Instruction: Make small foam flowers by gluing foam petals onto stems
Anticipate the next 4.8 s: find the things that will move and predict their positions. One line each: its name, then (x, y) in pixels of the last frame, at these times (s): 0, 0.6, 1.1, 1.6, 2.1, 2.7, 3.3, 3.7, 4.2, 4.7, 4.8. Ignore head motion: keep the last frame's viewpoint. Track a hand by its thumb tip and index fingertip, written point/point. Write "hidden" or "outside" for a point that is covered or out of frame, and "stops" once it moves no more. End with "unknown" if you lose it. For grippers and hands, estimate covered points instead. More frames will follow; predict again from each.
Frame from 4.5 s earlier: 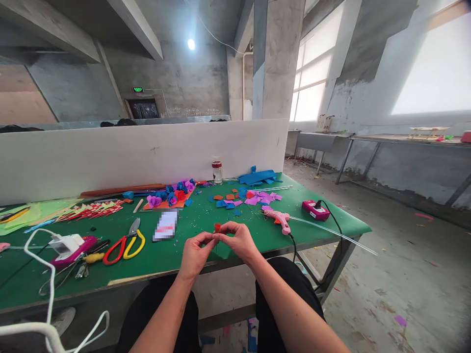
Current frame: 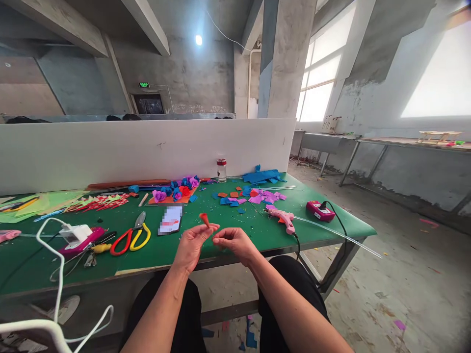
red foam flower bud on a stem: (205, 221) (224, 199) (210, 203) (206, 203) (203, 203) (195, 202) (198, 203) (200, 204) (199, 204) (194, 206) (196, 207)
orange foam petal: hidden hidden hidden (220, 196) (223, 187) (211, 205) (212, 206) stops
left hand: (212, 229)/(214, 230) (232, 203)/(229, 204) (215, 206)/(215, 208) (211, 205)/(212, 208) (210, 205)/(210, 208) (206, 203)/(204, 208) (209, 205)/(207, 210) (209, 205)/(209, 210) (207, 206)/(206, 210) stops
right hand: (214, 240)/(214, 242) (282, 207)/(281, 214) (234, 190)/(235, 190) (220, 195)/(222, 193) (224, 188)/(225, 190) (217, 205)/(219, 210) (214, 202)/(216, 207) (214, 203)/(216, 207) (216, 202)/(219, 206) (215, 201)/(215, 207) (211, 205)/(213, 210)

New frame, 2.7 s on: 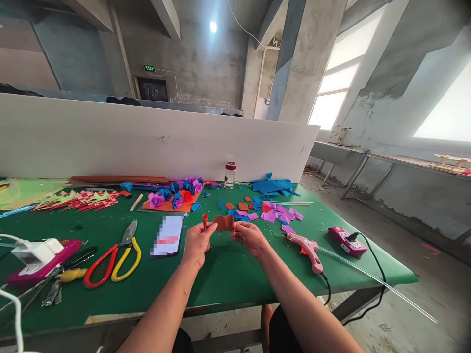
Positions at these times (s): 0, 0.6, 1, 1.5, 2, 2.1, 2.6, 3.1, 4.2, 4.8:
red foam flower bud on a stem: (205, 220) (209, 221) (211, 222) (209, 222) (203, 224) (205, 225) (224, 233) (229, 238) (235, 247) (234, 250)
orange foam petal: (224, 224) (226, 226) (227, 228) (227, 227) (220, 227) (222, 228) (240, 247) (245, 253) (237, 263) (235, 264)
left hand: (219, 223)/(215, 228) (223, 226)/(218, 230) (223, 226)/(221, 230) (221, 227)/(217, 230) (219, 227)/(214, 231) (221, 228)/(216, 232) (240, 241)/(232, 247) (243, 249)/(235, 252) (233, 258)/(229, 263) (232, 261)/(228, 265)
right hand: (231, 225)/(232, 229) (230, 223)/(230, 228) (231, 225)/(230, 228) (233, 223)/(234, 227) (228, 218)/(228, 225) (225, 225)/(225, 229) (239, 246)/(242, 249) (252, 250)/(255, 255) (314, 256)/(316, 257) (309, 251)/(297, 253)

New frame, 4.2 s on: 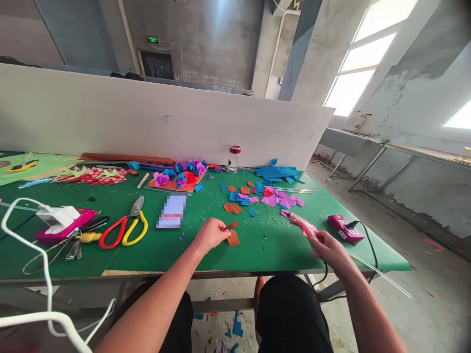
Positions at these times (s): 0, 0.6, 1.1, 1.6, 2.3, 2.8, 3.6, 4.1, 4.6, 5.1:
pink hot glue gun: (303, 227) (298, 224) (273, 231) (263, 233) (251, 236) stops
right hand: (307, 238)/(309, 239) (302, 232)/(290, 234) (277, 242)/(269, 242) unknown

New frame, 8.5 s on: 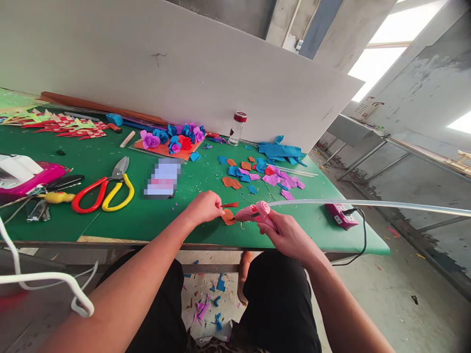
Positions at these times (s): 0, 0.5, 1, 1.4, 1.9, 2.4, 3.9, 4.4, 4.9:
red foam flower bud on a stem: (232, 205) (232, 205) (231, 206) (231, 205) (231, 205) (224, 186) (190, 183) (205, 201) (216, 202)
orange foam petal: (228, 217) (227, 217) (228, 216) (227, 216) (229, 217) (237, 204) (223, 207) (236, 232) (239, 230)
pink hot glue gun: (255, 213) (255, 213) (254, 214) (253, 214) (268, 211) (285, 204) (301, 218) stops
left hand: (222, 213)/(218, 215) (222, 213)/(217, 215) (222, 213)/(218, 215) (222, 213)/(218, 216) (224, 213)/(217, 216) (236, 204)/(227, 202) (217, 202)/(212, 202) (228, 224)/(222, 221) (235, 225)/(229, 223)
right hand: (262, 223)/(252, 220) (261, 224)/(253, 223) (261, 225)/(252, 222) (260, 223)/(254, 224) (272, 219)/(269, 230) (291, 209)/(283, 212) (268, 208)/(255, 233) (249, 224)/(232, 237) (245, 226)/(240, 234)

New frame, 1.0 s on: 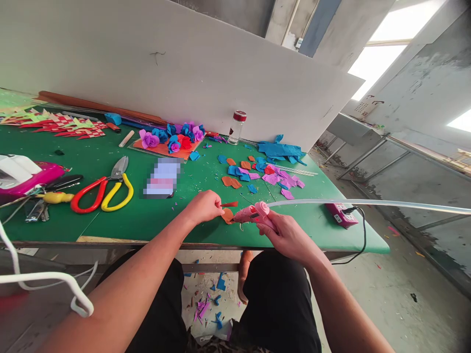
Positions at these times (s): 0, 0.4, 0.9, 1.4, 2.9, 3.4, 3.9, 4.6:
red foam flower bud on a stem: (231, 205) (231, 204) (231, 205) (224, 185) (190, 182) (205, 200) (216, 202) (238, 192)
orange foam petal: (227, 216) (226, 216) (229, 217) (237, 203) (223, 206) (236, 231) (239, 230) (251, 195)
pink hot glue gun: (254, 213) (253, 213) (268, 210) (285, 203) (301, 217) stops
left hand: (222, 212)/(217, 215) (222, 212)/(218, 215) (224, 213)/(217, 215) (236, 203)/(227, 202) (216, 202)/(212, 202) (227, 223)/(222, 221) (234, 224)/(229, 222) (236, 212)/(232, 211)
right hand: (261, 224)/(252, 221) (260, 222)/(254, 224) (272, 218)/(269, 230) (291, 208)/(282, 211) (268, 207)/(255, 232) (248, 224)/(232, 236) (244, 226)/(239, 233) (259, 196)/(255, 206)

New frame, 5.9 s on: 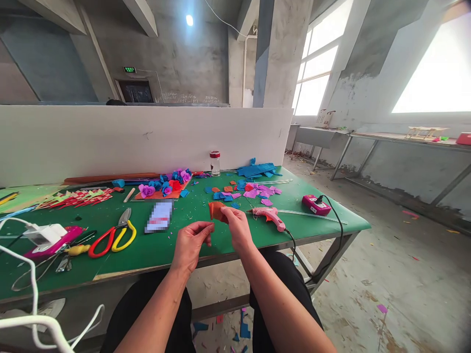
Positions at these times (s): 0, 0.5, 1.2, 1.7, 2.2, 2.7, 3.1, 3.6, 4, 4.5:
red foam flower bud on a stem: (211, 211) (212, 211) (211, 212) (211, 212) (211, 213) (209, 211) (208, 212) (209, 211) (203, 216) (203, 216)
orange foam petal: (217, 210) (216, 210) (216, 210) (216, 210) (215, 211) (214, 210) (214, 209) (213, 208) (207, 213) (207, 213)
left hand: (216, 225)/(214, 226) (218, 225)/(216, 226) (218, 225)/(215, 225) (219, 225)/(216, 226) (218, 224)/(215, 226) (216, 224)/(214, 224) (215, 223)/(213, 225) (214, 223)/(214, 221) (205, 220)/(207, 218) (204, 219)/(205, 213)
right hand: (222, 209)/(225, 219) (222, 209)/(221, 218) (222, 210)/(220, 217) (221, 209)/(218, 216) (220, 211)/(218, 218) (218, 213)/(219, 213) (211, 220)/(212, 220) (212, 219)/(215, 212) (205, 225)/(209, 216) (206, 225)/(210, 215)

